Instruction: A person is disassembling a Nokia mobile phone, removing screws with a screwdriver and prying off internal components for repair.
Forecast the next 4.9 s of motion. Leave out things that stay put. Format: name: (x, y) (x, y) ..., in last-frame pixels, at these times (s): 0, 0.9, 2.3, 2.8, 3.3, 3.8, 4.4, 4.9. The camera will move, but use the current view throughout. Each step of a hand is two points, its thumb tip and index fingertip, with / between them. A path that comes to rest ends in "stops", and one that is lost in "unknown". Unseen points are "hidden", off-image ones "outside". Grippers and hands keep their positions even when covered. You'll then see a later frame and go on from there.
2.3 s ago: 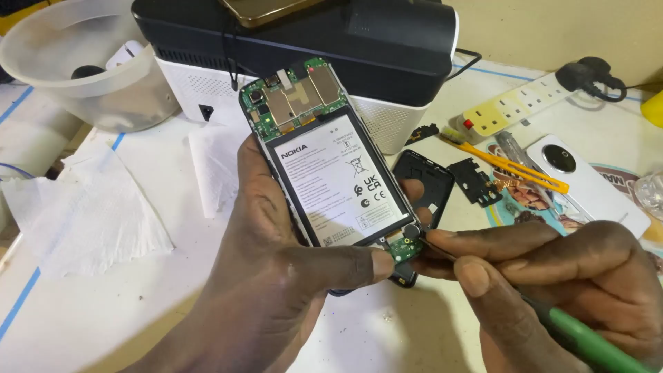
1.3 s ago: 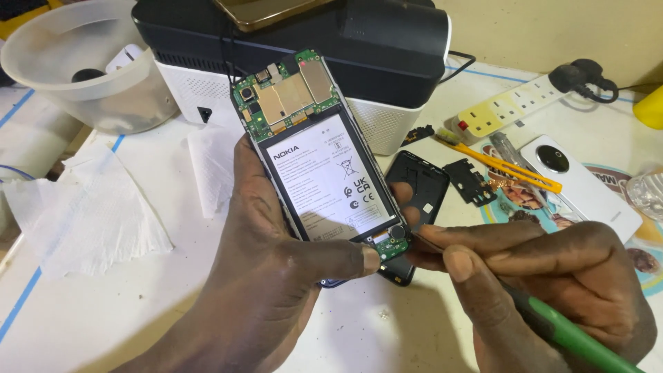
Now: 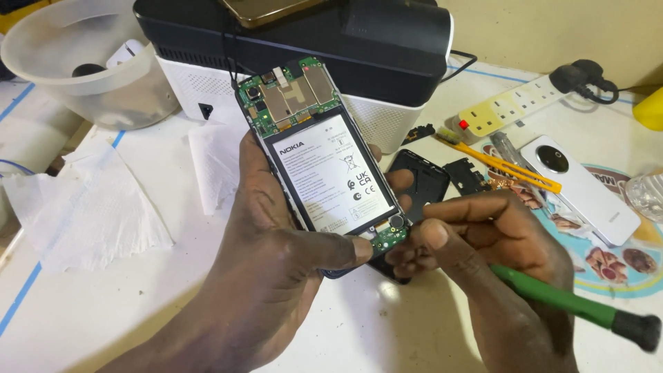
opened Nokia phone: (322, 166) (339, 176) (347, 169) (346, 174) (352, 177) (342, 161) (360, 186) (352, 179)
green-handled screwdriver: (539, 288) (509, 284) (520, 282) (515, 286) (531, 283) (561, 236) (584, 186) (483, 186)
left hand: (369, 254)/(317, 114) (376, 283)/(333, 129) (413, 258)/(345, 173) (400, 274)/(344, 176) (416, 272)/(358, 166) (398, 256)/(338, 137) (403, 211)/(363, 125) (349, 150)/(361, 141)
right hand: (428, 229)/(427, 213) (416, 248)/(416, 230) (419, 245)/(429, 230) (420, 239)/(421, 233) (417, 242)/(428, 237) (500, 178)/(511, 174) (532, 179)/(528, 177) (468, 206)/(486, 208)

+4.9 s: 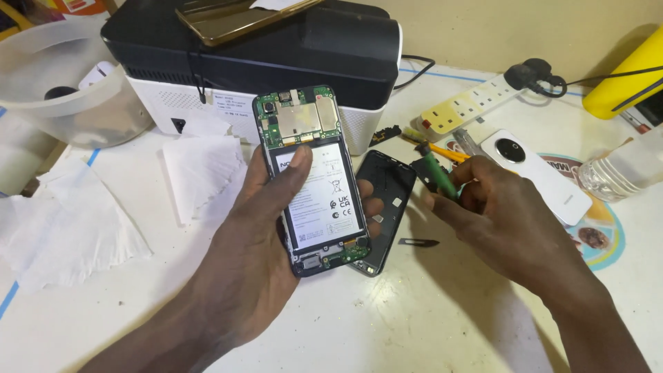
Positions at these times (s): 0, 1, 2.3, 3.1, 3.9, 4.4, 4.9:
opened Nokia phone: (312, 181) (295, 196) (355, 263) (373, 261) (333, 252) (322, 244) (304, 213)
green-handled screwdriver: (442, 181) (470, 200) hidden hidden (466, 208) (466, 208) (462, 193)
left hand: (303, 154)/(321, 147) (242, 129)/(335, 145) (401, 277)/(407, 243) (384, 287)/(398, 268) (365, 226)/(380, 237) (362, 231)/(367, 214) (341, 215)/(342, 186)
right hand: (431, 200)/(448, 201) (464, 202)/(479, 196) (409, 231)/(400, 169) (414, 243)/(422, 197) (523, 153)/(502, 136) (415, 221)/(383, 239) (451, 219)/(472, 216)

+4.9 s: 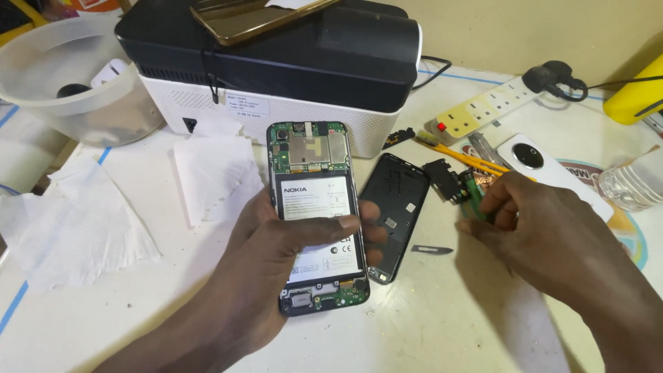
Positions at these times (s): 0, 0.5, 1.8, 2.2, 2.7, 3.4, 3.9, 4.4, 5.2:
opened Nokia phone: (317, 218) (323, 212) (307, 182) (308, 186) (313, 191) (316, 189) (308, 181) stops
green-handled screwdriver: (478, 199) (533, 164) (475, 222) (469, 224) (555, 202) (501, 198) (471, 219) stops
left hand: (357, 222)/(356, 190) (354, 205)/(356, 175) (350, 262)/(302, 137) (347, 265)/(303, 139) (352, 260)/(300, 158) (352, 271)/(308, 139) (354, 269)/(291, 135) (358, 267)/(293, 140) (364, 261)/(297, 139)
right hand: (465, 226)/(487, 222) (533, 174)/(549, 134) (410, 235)/(427, 224) (400, 237)/(424, 226) (472, 185)/(485, 177) (446, 206)/(427, 200) (413, 233)/(401, 224) (405, 233)/(398, 229) (408, 231)/(403, 227)

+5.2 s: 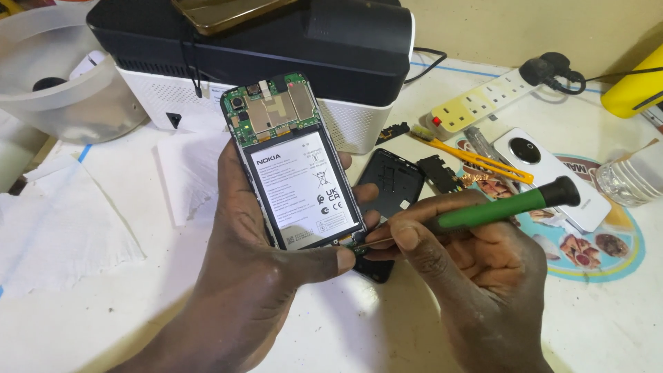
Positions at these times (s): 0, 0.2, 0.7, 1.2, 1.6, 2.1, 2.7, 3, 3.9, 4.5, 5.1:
opened Nokia phone: (296, 173) (299, 175) (302, 173) (306, 180) (304, 181) (295, 171) (302, 180) (302, 177) (306, 178) (285, 164) (347, 222)
green-handled screwdriver: (468, 217) (467, 218) (472, 210) (466, 211) (466, 217) (434, 210) (429, 216) (428, 220) (417, 223) (487, 225) (492, 233)
black plastic motherboard cover: (439, 174) (439, 174) (439, 174) (439, 174) (439, 174) (439, 174) (439, 174) (439, 174) (439, 174) (439, 174) (470, 152)
left hand: (353, 260)/(285, 131) (357, 260)/(288, 138) (351, 268)/(292, 130) (345, 279)/(300, 137) (345, 273)/(296, 139) (342, 273)/(285, 131) (345, 276)/(297, 146) (342, 279)/(293, 138) (340, 277)/(298, 135) (271, 130)/(302, 123) (320, 169)/(372, 181)
right hand: (401, 227)/(396, 223) (397, 230)/(398, 222) (416, 215)/(405, 215) (408, 218)/(403, 215) (403, 222)/(397, 223) (387, 230)/(378, 222) (378, 242)/(378, 224) (375, 251)/(386, 235) (363, 252)/(387, 254) (468, 211)/(480, 177) (499, 153)/(493, 146)

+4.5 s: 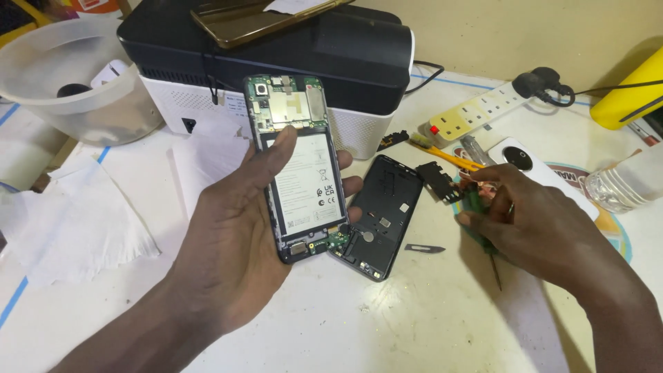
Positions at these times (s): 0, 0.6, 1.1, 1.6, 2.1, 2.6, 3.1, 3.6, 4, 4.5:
opened Nokia phone: (298, 169) (354, 223) (369, 255) (367, 261) (361, 257) (368, 262) (374, 273) (374, 267) (373, 276) (372, 289)
black plastic motherboard cover: (438, 182) (464, 160) (448, 162) (403, 185) (419, 183) (444, 211) (403, 209) (400, 206) (391, 212) (392, 232)
left hand: (289, 137)/(313, 132) (330, 173)/(376, 186) (350, 195)/(394, 206) (347, 192)/(405, 205) (346, 188)/(388, 205) (353, 201)/(388, 205) (365, 214)/(402, 205) (362, 209)/(405, 214) (365, 207)/(399, 218) (382, 230)/(372, 260)
right hand: (464, 216)/(475, 184) (492, 162)/(487, 155) (454, 199)/(460, 150) (411, 234)/(419, 165) (437, 210)/(450, 159) (447, 209)/(452, 149) (403, 237)/(414, 182) (396, 236)/(408, 178) (407, 213)/(400, 184) (403, 229)/(399, 200)

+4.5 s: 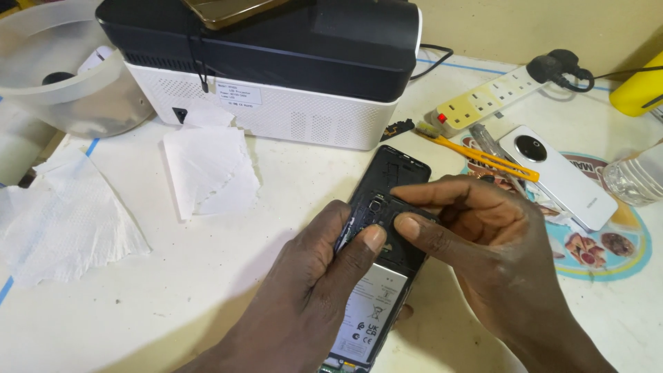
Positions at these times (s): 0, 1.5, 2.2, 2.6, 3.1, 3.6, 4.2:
opened Nokia phone: (368, 290) (356, 278) (351, 274) (361, 278) (370, 290) (375, 295) (363, 291)
black plastic motherboard cover: (387, 230) (375, 210) (366, 203) (373, 212) (377, 225) (380, 234) (387, 234)
left hand: (379, 227)/(369, 258) (372, 197)/(401, 204) (379, 244)/(390, 194) (374, 315)/(386, 176) (378, 344)/(406, 193) (374, 340)/(405, 214) (373, 325)/(417, 200)
right hand: (403, 224)/(399, 192) (421, 210)/(399, 179) (394, 241)/(393, 178) (385, 243)/(390, 188) (389, 244)/(385, 198) (394, 251)/(381, 205) (396, 248)/(387, 199)

